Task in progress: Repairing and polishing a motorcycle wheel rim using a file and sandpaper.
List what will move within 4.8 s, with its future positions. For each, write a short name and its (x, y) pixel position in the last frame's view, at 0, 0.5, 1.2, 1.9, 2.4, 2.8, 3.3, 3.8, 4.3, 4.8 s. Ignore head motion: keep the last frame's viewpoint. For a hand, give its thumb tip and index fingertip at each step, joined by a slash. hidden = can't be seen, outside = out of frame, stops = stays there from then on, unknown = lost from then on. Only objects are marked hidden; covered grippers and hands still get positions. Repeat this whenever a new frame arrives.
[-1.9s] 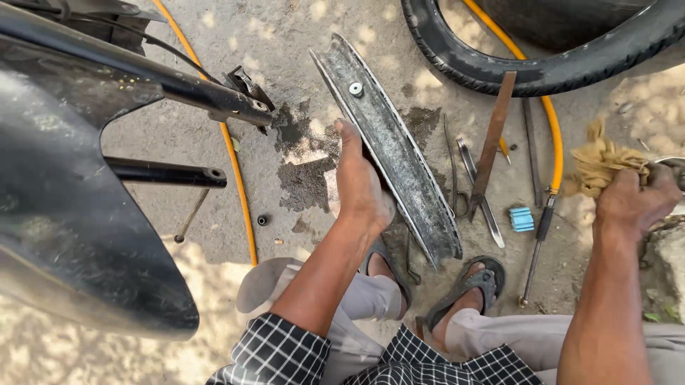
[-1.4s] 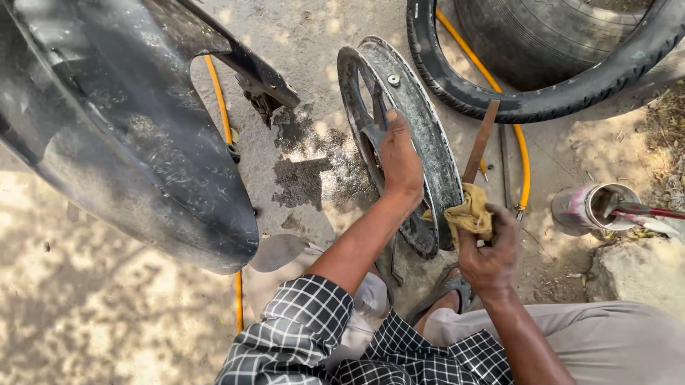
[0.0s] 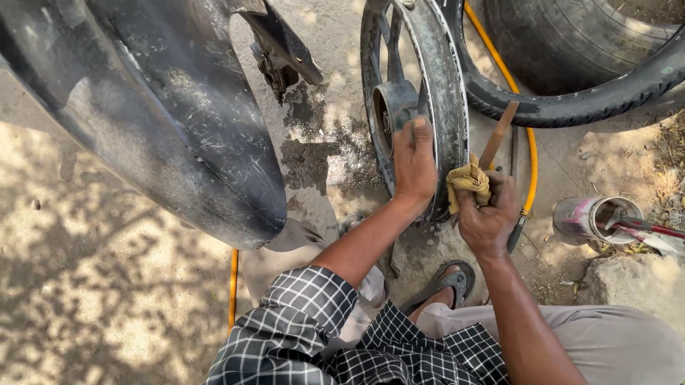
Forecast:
black motorcycle wheel rim: (417, 107) (421, 130) (419, 130) (411, 103) (439, 155) (433, 155) (436, 146) (433, 141) (426, 135) (419, 129)
yellow rag: (468, 182) (469, 98) (466, 108) (459, 185) (483, 184) (470, 236) (476, 106) (485, 252) (480, 174) (473, 220)
left hand: (424, 123)/(433, 119) (416, 73)/(425, 86) (419, 67)/(433, 78) (426, 87)/(434, 81) (471, 100)/(468, 89) (457, 82)/(458, 78) (452, 71)/(440, 68) (442, 59)/(428, 59) (442, 119)/(447, 121) (429, 113)/(444, 134)
right hand: (457, 183)/(477, 174) (459, 97)/(470, 93) (457, 108)/(479, 105) (456, 184)/(460, 181) (475, 188)/(479, 183) (471, 230)/(473, 235) (473, 105)/(486, 111) (482, 247)/(489, 241) (478, 179)/(491, 164) (470, 220)/(480, 217)

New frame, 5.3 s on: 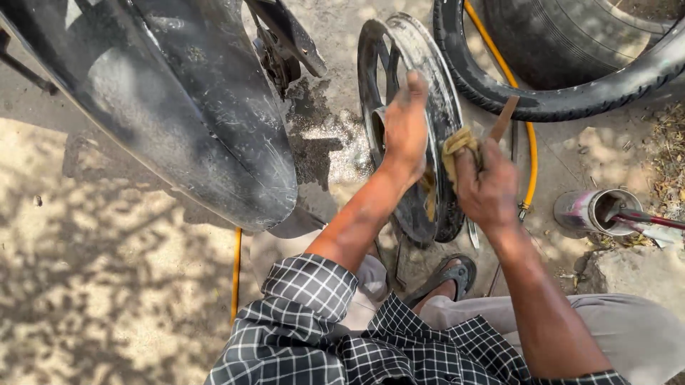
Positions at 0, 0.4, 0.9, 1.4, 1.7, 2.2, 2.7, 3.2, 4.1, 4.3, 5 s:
black motorcycle wheel rim: (413, 126) (415, 120) (419, 120) (418, 117) (414, 108) (400, 97) (410, 96) (404, 95) (402, 106) (405, 104) (396, 107)
yellow rag: (459, 148) (458, 157) (461, 176) (458, 191) (452, 208) (438, 83) (454, 157) (443, 181) (440, 183) (428, 216) (433, 196)
left hand: (404, 74)/(416, 74) (425, 62)/(428, 65) (426, 57)/(432, 63) (428, 54)/(420, 51) (422, 60)/(416, 55) (417, 57)/(435, 66) (431, 56)/(440, 64) (418, 46)/(430, 63) (401, 52)/(406, 59) (407, 52)/(392, 48) (393, 44)/(400, 65)
right hand: (462, 148)/(465, 154) (458, 162)/(459, 161) (463, 173)/(464, 176) (456, 192)/(457, 194) (453, 203)/(453, 208) (440, 92)/(447, 101) (456, 151)/(452, 150) (444, 179)/(442, 179) (439, 185)/(441, 186) (429, 213)/(430, 211) (431, 196)/(433, 196)

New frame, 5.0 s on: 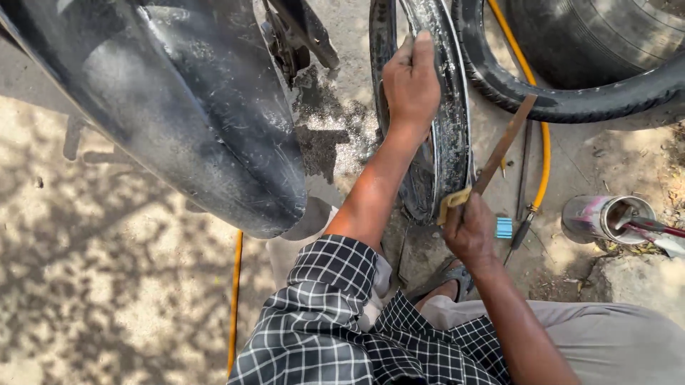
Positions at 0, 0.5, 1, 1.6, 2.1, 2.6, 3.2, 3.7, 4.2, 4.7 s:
black motorcycle wheel rim: (423, 105) (425, 114) (434, 106) (432, 106) (439, 103) (433, 93) (439, 94) (437, 96) (441, 97) (457, 118)
yellow rag: (454, 201) (456, 102) (449, 211) (464, 99) (461, 249) (491, 151) (487, 77) (465, 159) (484, 211) (522, 192)
left hand: (426, 37)/(431, 59) (446, 65)/(439, 59) (451, 44)/(452, 31) (452, 34)/(444, 29) (454, 33)/(437, 28) (454, 32)/(425, 20) (457, 26)/(425, 23) (453, 25)/(425, 24) (446, 37)/(430, 25) (483, 69)/(471, 16)
right hand: (452, 201)/(454, 201) (463, 101)/(470, 108) (453, 208)/(453, 210) (467, 94)/(477, 102) (473, 228)/(483, 220) (463, 191)/(469, 171) (485, 80)/(497, 68) (468, 169)/(481, 169) (500, 207)/(498, 204) (502, 200)/(524, 189)

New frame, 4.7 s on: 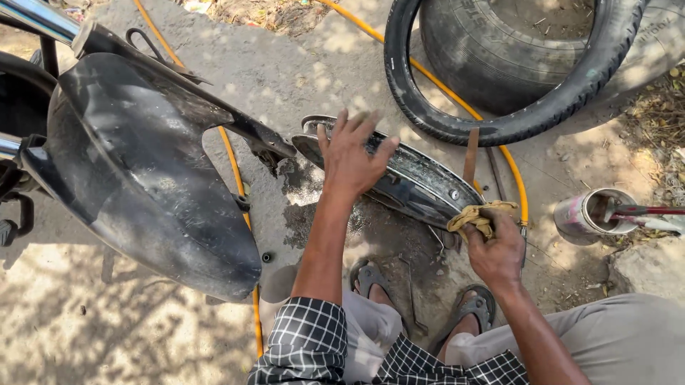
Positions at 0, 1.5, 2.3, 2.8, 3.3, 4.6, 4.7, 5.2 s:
black motorcycle wheel rim: (392, 175) (388, 219) (395, 189) (394, 186) (393, 184) (397, 183) stops
yellow rag: (477, 217) (412, 190) (440, 220) (436, 214) (407, 129) (466, 245) (466, 263) (427, 133)
left hand: (396, 136)/(374, 104) (369, 149)/(403, 167) (412, 191)/(429, 210) (416, 190)/(431, 200) (416, 190)/(431, 204) (422, 183)/(439, 203) (423, 184)/(439, 201) (423, 193)/(439, 204)
right hand: (464, 229)/(478, 215) (411, 189)/(403, 189) (443, 233)/(443, 211) (442, 221)/(447, 210) (411, 121)/(415, 117) (461, 245)/(473, 243) (462, 263)/(474, 259) (426, 128)/(445, 123)

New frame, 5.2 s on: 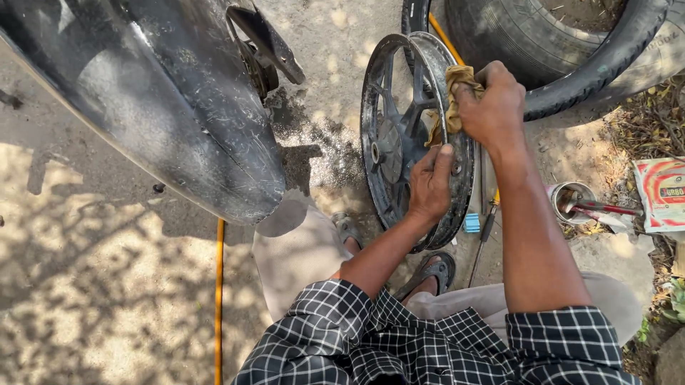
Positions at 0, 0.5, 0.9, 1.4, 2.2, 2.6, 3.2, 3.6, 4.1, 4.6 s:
black motorcycle wheel rim: (418, 141) (415, 189) (406, 165) (406, 163) (412, 161) (398, 162) (406, 205) (390, 159) (391, 142) (390, 139)
yellow rag: (457, 90) (455, 221) (451, 145) (455, 238) (466, 227) (454, 171) (432, 182) (436, 216) (424, 121) (440, 215)
left hand: (444, 150)/(450, 166) (416, 106)/(429, 122) (416, 118)/(418, 154) (434, 119)/(446, 119) (439, 129)/(453, 123) (409, 132)/(420, 151) (350, 112)/(384, 123) (393, 127)/(411, 149) (404, 121)/(417, 136) (407, 119)/(410, 106)
right hand: (458, 84)/(478, 83) (452, 222)/(462, 215) (450, 146)/(458, 139) (453, 233)/(462, 231) (462, 230)/(472, 226) (453, 170)/(463, 169) (430, 175)/(442, 176) (440, 209)/(449, 211) (422, 117)/(438, 125) (438, 214)/(448, 216)

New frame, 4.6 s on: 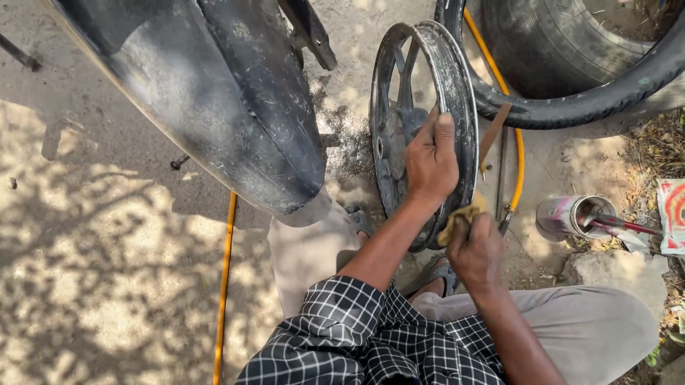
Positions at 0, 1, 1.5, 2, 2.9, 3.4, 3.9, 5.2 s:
black motorcycle wheel rim: (424, 135) (432, 127) (424, 132) (432, 177) (438, 157) (438, 154) (439, 157) (437, 195)
yellow rag: (461, 218) (461, 219) (474, 130) (478, 194) (467, 83) (467, 241) (474, 79) (484, 190)
left hand: (447, 116)/(449, 103) (459, 115)/(461, 101) (449, 123)/(450, 103) (407, 93)/(432, 103) (463, 131)/(473, 145) (468, 127)/(474, 152) (468, 136)/(475, 151) (441, 96)/(475, 115)
right hand: (459, 217)/(469, 220) (460, 217)/(469, 222) (474, 128)/(483, 137) (479, 194)/(489, 198) (470, 70)/(478, 80) (471, 235)/(479, 244) (472, 61)/(482, 75) (488, 182)/(497, 195)

